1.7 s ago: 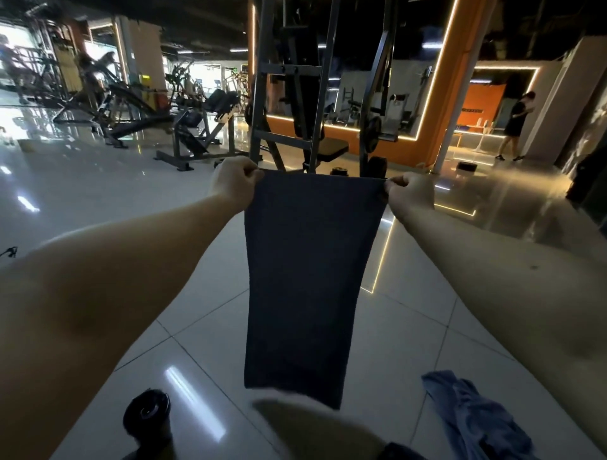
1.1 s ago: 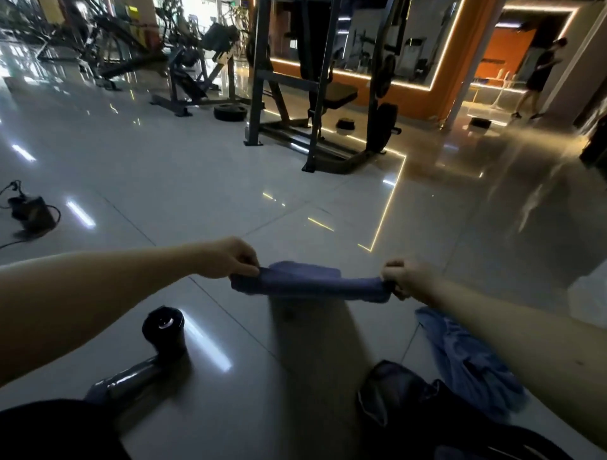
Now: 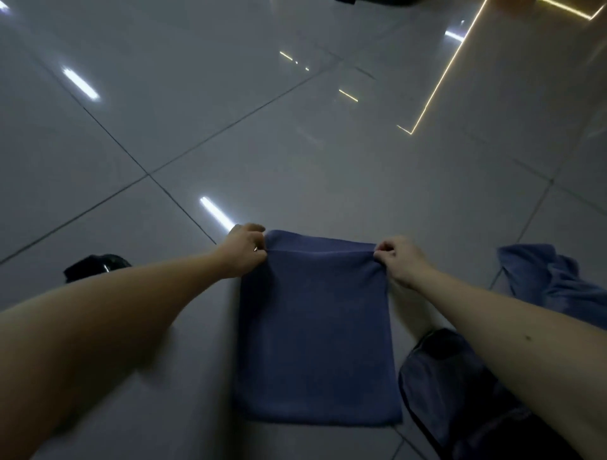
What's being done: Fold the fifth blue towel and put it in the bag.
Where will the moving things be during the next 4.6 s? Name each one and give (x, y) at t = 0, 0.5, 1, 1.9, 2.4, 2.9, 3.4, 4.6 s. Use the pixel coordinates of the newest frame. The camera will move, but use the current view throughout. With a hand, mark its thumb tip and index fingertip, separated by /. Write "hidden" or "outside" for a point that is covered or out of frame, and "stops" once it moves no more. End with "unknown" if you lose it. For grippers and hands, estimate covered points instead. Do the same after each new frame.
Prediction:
blue towel: (318, 332) (318, 334) (317, 318) (314, 347) (317, 341) (343, 322) (323, 308) (314, 343)
left hand: (259, 256)/(261, 257) (275, 258)/(274, 260) (265, 240)/(264, 242) (243, 256)/(243, 259) (185, 236)/(190, 228) (213, 249)/(203, 209) (206, 205)/(202, 199) (240, 328)/(243, 327)
right hand: (375, 257)/(375, 260) (373, 258)/(372, 261) (379, 247)/(378, 250) (414, 287)/(417, 297) (508, 279)/(503, 279) (544, 247)/(529, 248) (484, 243)/(482, 239) (398, 354)/(399, 350)

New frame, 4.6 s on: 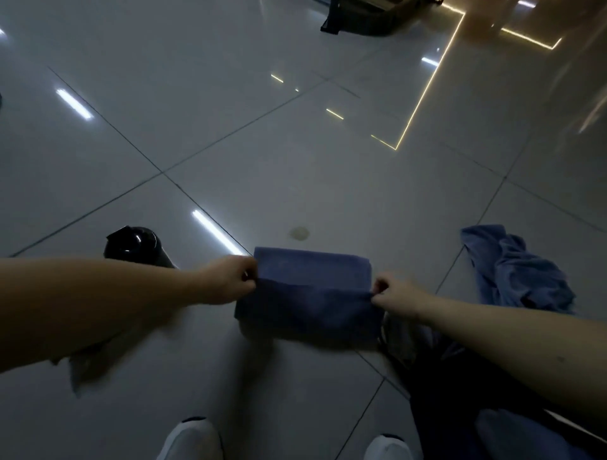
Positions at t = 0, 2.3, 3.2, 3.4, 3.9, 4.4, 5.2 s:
blue towel: (308, 294) (302, 282) (282, 276) (277, 281) (283, 268) (286, 273) (435, 270)
left hand: (249, 283)/(251, 282) (358, 311)/(362, 299) (268, 291)/(262, 288) (251, 289)/(244, 285) (261, 276)/(246, 276) (267, 277)/(259, 280) (438, 275)/(407, 262)
right hand: (376, 302)/(377, 298) (358, 269)/(359, 271) (277, 244)/(278, 243) (249, 241)/(258, 244) (271, 317)/(276, 285) (289, 281)/(299, 281) (468, 291)/(493, 276)

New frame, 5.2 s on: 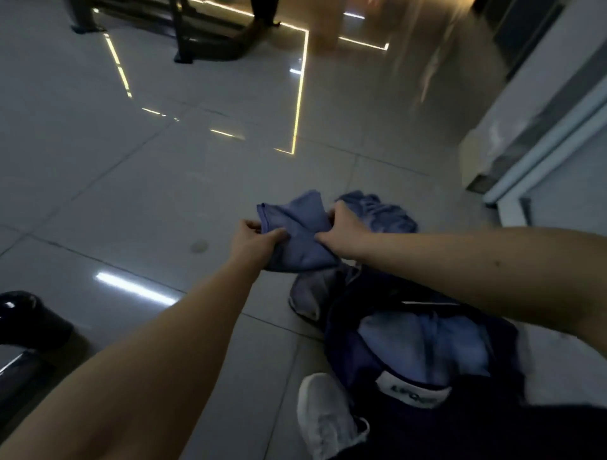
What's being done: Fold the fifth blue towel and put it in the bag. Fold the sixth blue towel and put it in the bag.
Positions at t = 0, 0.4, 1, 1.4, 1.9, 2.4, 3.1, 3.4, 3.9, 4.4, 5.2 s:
blue towel: (299, 232) (402, 260) (422, 294) (422, 315) (419, 339) (407, 334) (410, 332) (406, 345) (399, 319) stops
blue towel: (381, 213) (381, 213) (381, 213) (381, 213) (381, 213) (381, 213) (381, 213) (381, 213) (380, 226) (378, 227) (224, 122)
navy duffel bag: (413, 341) (413, 341) (413, 341) (404, 346) (415, 338) (408, 332) (410, 332) (409, 332) (405, 326) (379, 302) (379, 302)
left hand: (291, 233)/(268, 232) (395, 254)/(389, 242) (383, 292)/(389, 285) (371, 308)/(363, 303) (385, 272)/(377, 281) (381, 281)/(370, 291) (379, 286)/(372, 293) (379, 290)/(372, 292) (357, 247)/(357, 248) (359, 215)/(358, 215) (186, 6)/(173, 8)
right hand: (316, 237)/(329, 221) (413, 255)/(405, 241) (417, 311)/(426, 305) (425, 335)/(434, 336) (423, 365)/(441, 370) (409, 332)/(411, 323) (383, 361)/(376, 326) (397, 344)/(389, 311) (383, 247)/(391, 248) (367, 199)/(371, 205) outside/(228, 2)

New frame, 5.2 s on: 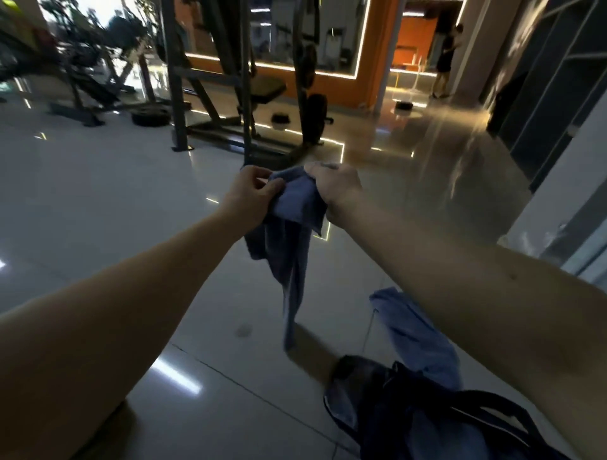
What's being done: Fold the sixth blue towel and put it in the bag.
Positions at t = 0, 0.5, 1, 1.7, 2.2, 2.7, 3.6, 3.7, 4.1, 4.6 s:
blue towel: (286, 232) (228, 294) (227, 312) (247, 272) (225, 215) (230, 274) (240, 236) (241, 272) (245, 379) (255, 405)
left hand: (282, 177)/(273, 176) (254, 252)/(254, 223) (238, 230)/(235, 233) (174, 120)/(175, 127) outside/(155, 1) (152, 123)/(152, 119) (166, 192)/(172, 194) (173, 252)/(178, 253) (186, 393)/(185, 395) (204, 364)/(200, 366)
right hand: (303, 166)/(306, 172) (291, 222)/(291, 223) (280, 241)/(286, 243) (282, 190)/(314, 168) (348, 108)/(348, 108) (326, 128)/(309, 133) (339, 189)/(345, 211) (333, 242)/(345, 256) (323, 359)/(334, 355) (309, 342)/(307, 345)

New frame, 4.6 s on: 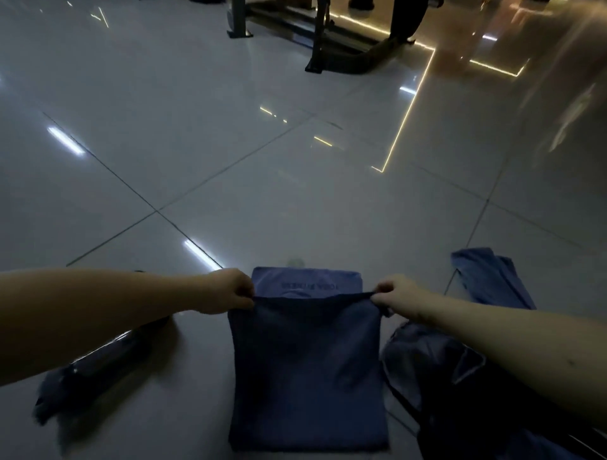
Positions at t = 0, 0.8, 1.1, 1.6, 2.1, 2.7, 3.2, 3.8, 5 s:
blue towel: (308, 365) (306, 336) (303, 322) (317, 235) (317, 269) (317, 218) (303, 311) (298, 313) (294, 310)
left hand: (252, 303)/(247, 305) (268, 264)/(266, 264) (261, 248)/(254, 251) (248, 199)/(243, 199) (244, 222)/(220, 225) (250, 175)/(227, 183) (238, 345)/(230, 339) (235, 291)/(234, 296) (329, 330)/(326, 319)
right hand: (380, 303)/(378, 307) (347, 266)/(345, 268) (360, 260)/(357, 261) (414, 209)/(404, 208) (423, 208)/(407, 207) (423, 178)/(409, 181) (385, 342)/(380, 342) (357, 278)/(353, 278) (350, 322)/(361, 322)

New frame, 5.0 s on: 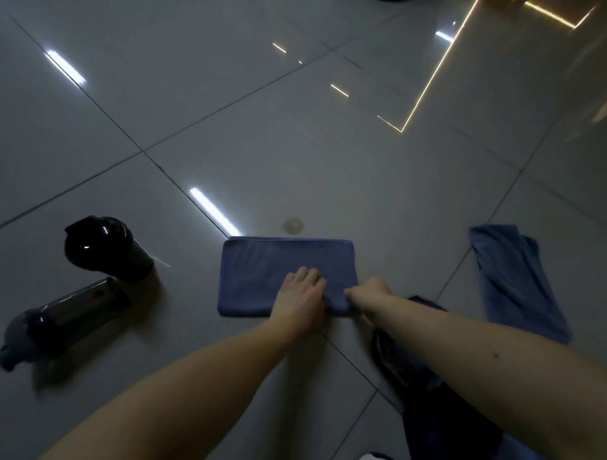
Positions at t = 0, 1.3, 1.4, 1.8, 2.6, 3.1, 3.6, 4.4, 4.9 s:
blue towel: (286, 275) (259, 278) (257, 279) (255, 281) (268, 276) (371, 268) outside outside outside
navy duffel bag: (446, 398) (446, 398) (446, 398) (446, 398) (446, 398) (446, 398) (446, 398) (472, 452) (475, 455)
left hand: (322, 300)/(320, 288) (272, 290)/(265, 296) (253, 295)/(247, 301) (239, 308)/(228, 300) (251, 282)/(237, 286) (364, 278)/(350, 242) outside outside outside
right hand: (346, 294)/(358, 294) (283, 240)/(291, 245) (263, 243)/(271, 246) (249, 263)/(253, 262) (278, 279)/(289, 271) (369, 262)/(394, 246) outside outside outside

